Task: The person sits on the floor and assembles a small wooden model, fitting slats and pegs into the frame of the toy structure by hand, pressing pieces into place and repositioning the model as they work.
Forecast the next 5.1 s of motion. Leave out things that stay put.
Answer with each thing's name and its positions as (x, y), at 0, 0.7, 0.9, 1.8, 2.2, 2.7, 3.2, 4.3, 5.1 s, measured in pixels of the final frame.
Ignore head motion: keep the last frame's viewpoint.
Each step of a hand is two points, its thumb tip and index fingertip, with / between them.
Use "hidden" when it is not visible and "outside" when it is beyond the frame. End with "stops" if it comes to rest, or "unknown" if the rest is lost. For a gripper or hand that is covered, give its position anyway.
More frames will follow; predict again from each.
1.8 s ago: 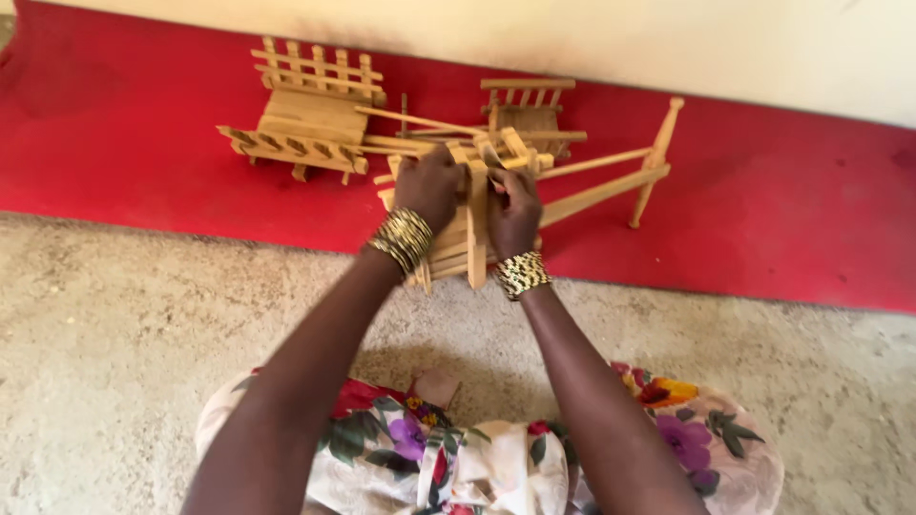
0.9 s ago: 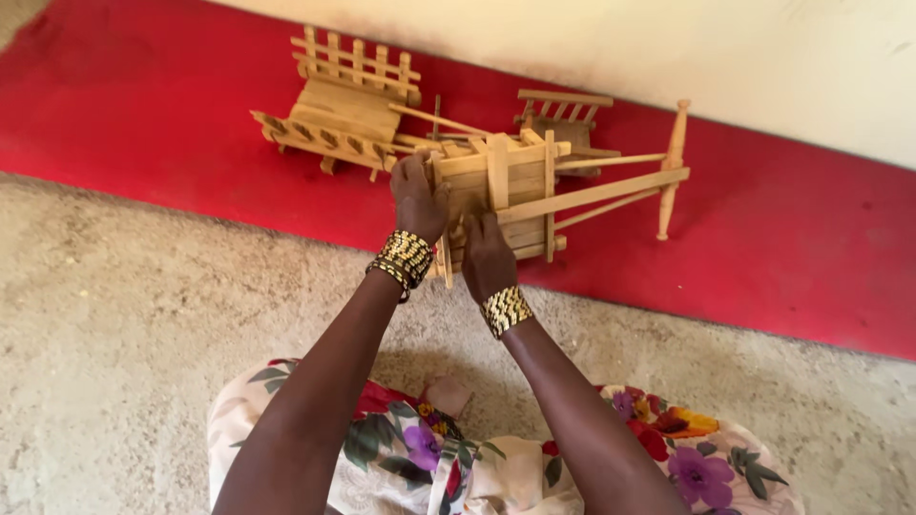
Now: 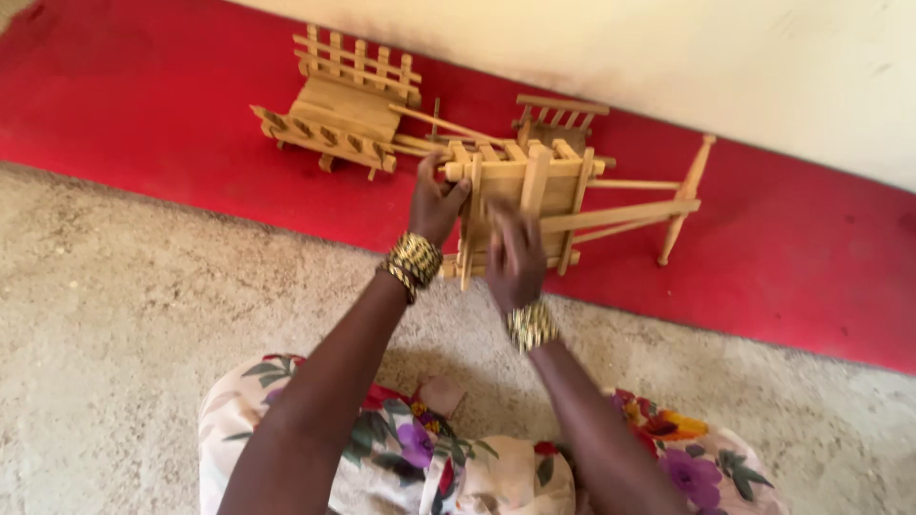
light wooden toy cart with long shaft and yoke: (532, 212) (541, 222) (543, 223) (535, 219) (545, 226) (540, 229) (543, 232) (522, 233) (527, 228)
small piece of sandpaper: (499, 209) (521, 193) (518, 177) (481, 270) hidden hidden hidden (640, 235) (633, 232)
left hand: (468, 173)/(446, 144) (483, 197)/(471, 164) (480, 195)/(473, 164) (465, 195)/(464, 160) (545, 201)/(532, 161) (532, 205)/(524, 159) (533, 227)/(533, 170) (553, 249)/(571, 235) (573, 249)/(592, 236)
right hand: (498, 228)/(495, 210) (521, 206)/(518, 187) (508, 198)/(505, 190) (490, 288)/(486, 265) (563, 208)/(561, 204) (552, 214)/(555, 207) (569, 246)/(565, 234) (637, 234)/(635, 235) (637, 238)/(634, 228)

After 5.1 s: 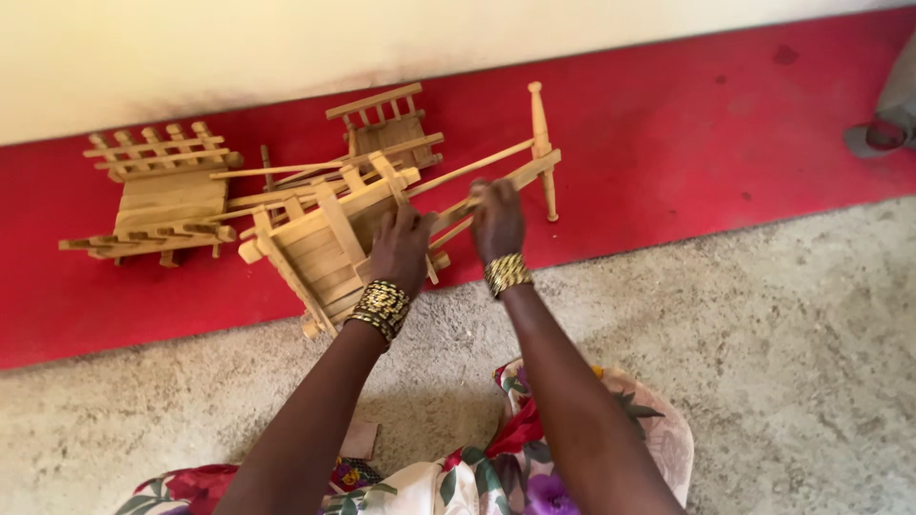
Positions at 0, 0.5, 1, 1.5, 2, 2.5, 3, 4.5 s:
small piece of sandpaper: (478, 195) (518, 187) (533, 186) (441, 247) (417, 238) (369, 237) (316, 237) hidden
left hand: (420, 240)/(434, 218) (417, 233)/(429, 213) (421, 237)/(436, 219) (424, 234)/(435, 215) (415, 251)/(407, 234) (347, 226)/(312, 181) (323, 232)/(327, 217) (292, 236)/(276, 217)
right hand: (485, 199)/(477, 191) (521, 183)/(517, 178) (537, 188)/(530, 164) (452, 237)/(442, 229) (421, 244)/(415, 238) (400, 235)/(392, 239) (330, 251)/(315, 235) (307, 307)/(291, 288)

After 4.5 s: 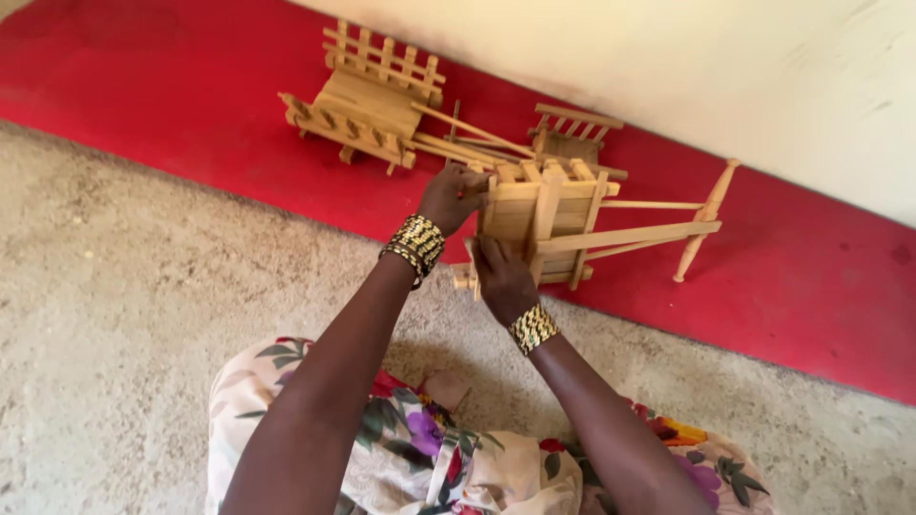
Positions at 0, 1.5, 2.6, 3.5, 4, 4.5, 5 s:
light wooden toy cart with long shaft and yoke: (552, 226) (557, 264) (549, 271) stops
left hand: (494, 198)/(487, 176) (505, 259)/(480, 214) (497, 259)/(461, 179) (540, 248)/(542, 205) (537, 254)/(538, 198) (534, 259)/(542, 199) (539, 265)/(548, 219)
right hand: (480, 262)/(477, 241) (532, 234)/(523, 229) (491, 206)/(484, 202) (560, 217)/(552, 216) (553, 215)/(549, 221) (556, 215)/(553, 217) (577, 241)/(575, 247)

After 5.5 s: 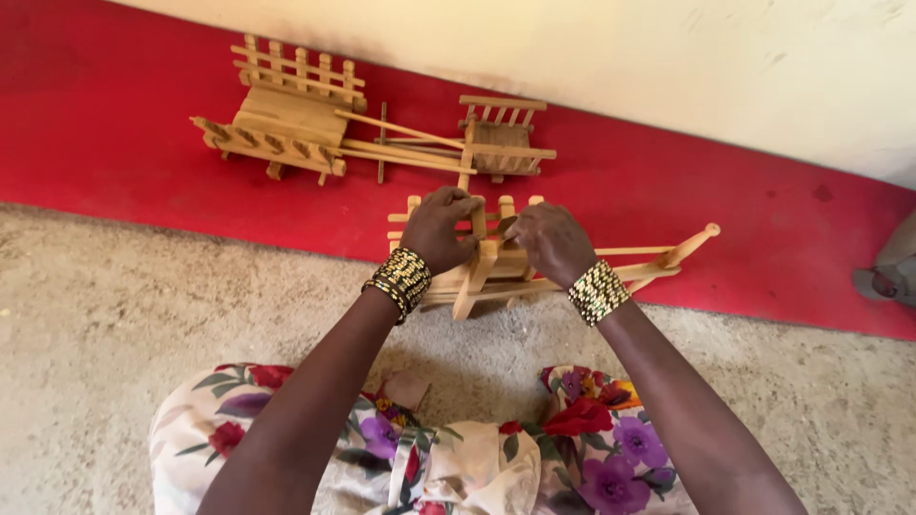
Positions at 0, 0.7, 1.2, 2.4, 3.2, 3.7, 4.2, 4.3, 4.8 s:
small piece of sandpaper: (508, 227) (538, 218) (538, 207) hidden (440, 219) (474, 217) hidden hidden hidden
left hand: (474, 239)/(480, 202) (473, 234)/(479, 199) (473, 232)/(472, 187) (416, 188)/(419, 183) (400, 185)/(419, 195) (402, 188)/(416, 197) (400, 185)/(407, 201) (399, 184)/(410, 196) (418, 191)/(413, 198)
right hand: (516, 228)/(517, 240) (550, 210)/(541, 217) (542, 204)/(538, 213) (452, 195)/(447, 211) (447, 205)/(442, 217) (484, 220)/(502, 216) (486, 221)/(482, 227) (506, 219)/(508, 230) (437, 208)/(438, 211)

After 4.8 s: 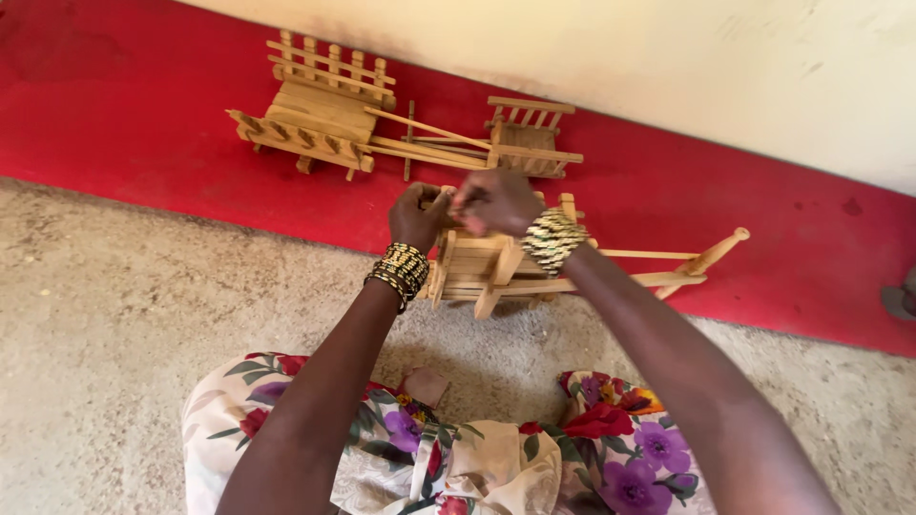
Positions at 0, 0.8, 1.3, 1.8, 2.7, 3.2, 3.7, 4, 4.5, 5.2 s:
small piece of sandpaper: hidden hidden (506, 231) (463, 225) (517, 229) (507, 245) (512, 250) (514, 245) (518, 240) (515, 233)
left hand: (447, 190)/(442, 197) (476, 208)/(473, 201) (459, 203)/(469, 195) (453, 200)/(464, 184) (473, 197)/(484, 191) (504, 278)/(506, 227) (510, 270)/(507, 244) (512, 263)/(504, 243) stops
right hand: (466, 208)/(467, 211) (527, 200)/(526, 209) (516, 230)/(513, 235) (477, 222)/(476, 227) (518, 253)/(509, 239) (514, 244)/(512, 241) (520, 250)/(512, 246) (523, 241)/(516, 240) (530, 237)/(522, 237) (529, 233)/(520, 231)

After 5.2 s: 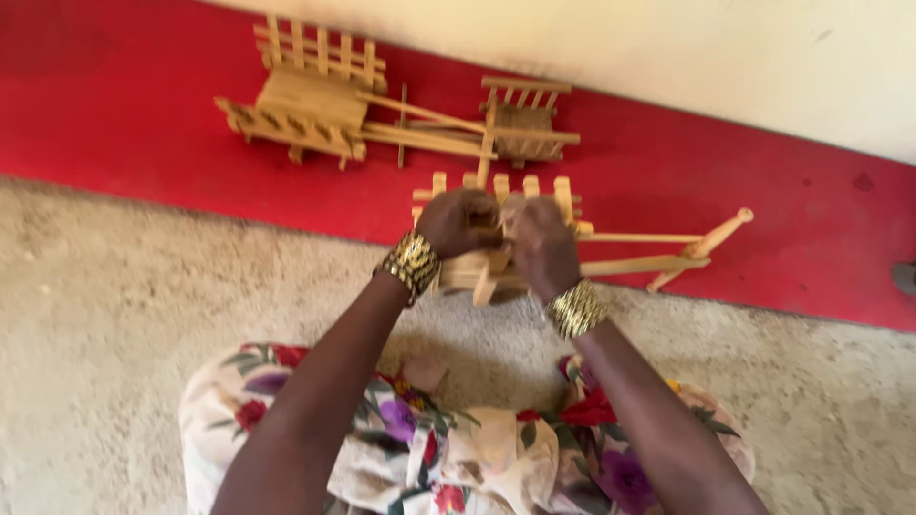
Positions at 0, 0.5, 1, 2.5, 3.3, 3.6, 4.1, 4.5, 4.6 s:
light wooden toy cart with long shaft and yoke: (507, 243) (512, 240) (511, 228) (510, 228) (508, 229) (509, 228) (509, 223) stops
small piece of sandpaper: (511, 216) (573, 206) (581, 194) hidden (564, 199) (570, 190) (544, 222) (440, 198) hidden
left hand: (508, 246)/(498, 226) (511, 238)/(495, 214) (528, 213)/(526, 191) (525, 197)/(536, 193) (525, 202)/(538, 193) (526, 202)/(536, 195) (469, 190)/(477, 165) (453, 174)/(463, 168) (450, 176)/(458, 169)
right hand: (525, 216)/(515, 214) (583, 215)/(577, 204) (582, 203)/(574, 190) (564, 229)/(561, 228) (565, 214)/(564, 206) (571, 200)/(565, 191) (556, 236)/(546, 226) (444, 217)/(442, 205) (435, 229)/(436, 220)

